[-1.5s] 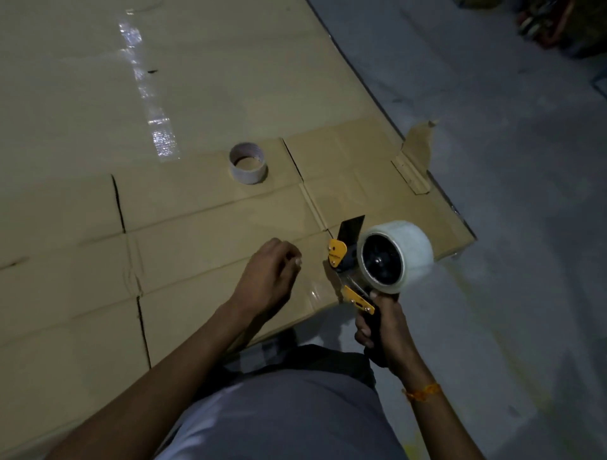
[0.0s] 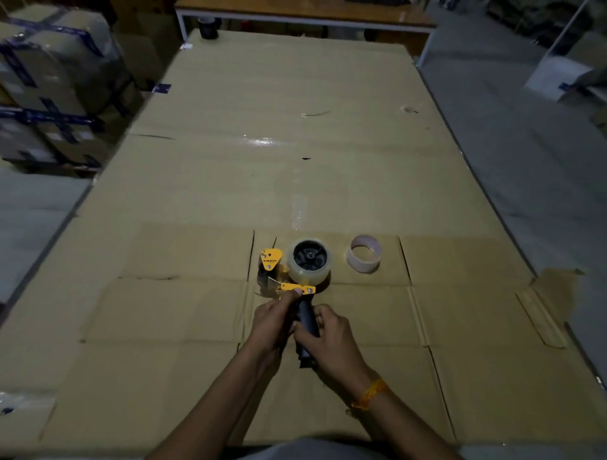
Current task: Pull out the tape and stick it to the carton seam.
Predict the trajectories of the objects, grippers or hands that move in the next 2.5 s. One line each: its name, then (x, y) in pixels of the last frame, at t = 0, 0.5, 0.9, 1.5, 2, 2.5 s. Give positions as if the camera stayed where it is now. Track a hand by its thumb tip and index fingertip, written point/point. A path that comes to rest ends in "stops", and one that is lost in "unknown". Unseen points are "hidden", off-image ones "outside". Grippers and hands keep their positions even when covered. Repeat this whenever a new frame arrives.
black and yellow tape dispenser with clear tape roll: (298, 279) (294, 277) (292, 280) (304, 266) (296, 264) (297, 263)
left hand: (303, 292)/(304, 299) (298, 287)/(284, 315) (299, 302)/(292, 318) (299, 300)/(304, 301) (302, 299)/(302, 297) (298, 296)/(297, 301)
right hand: (293, 324)/(303, 322) (281, 323)/(292, 320) (280, 320)/(293, 321) (296, 304)/(303, 288) (300, 301)/(298, 297) (287, 302)/(294, 301)

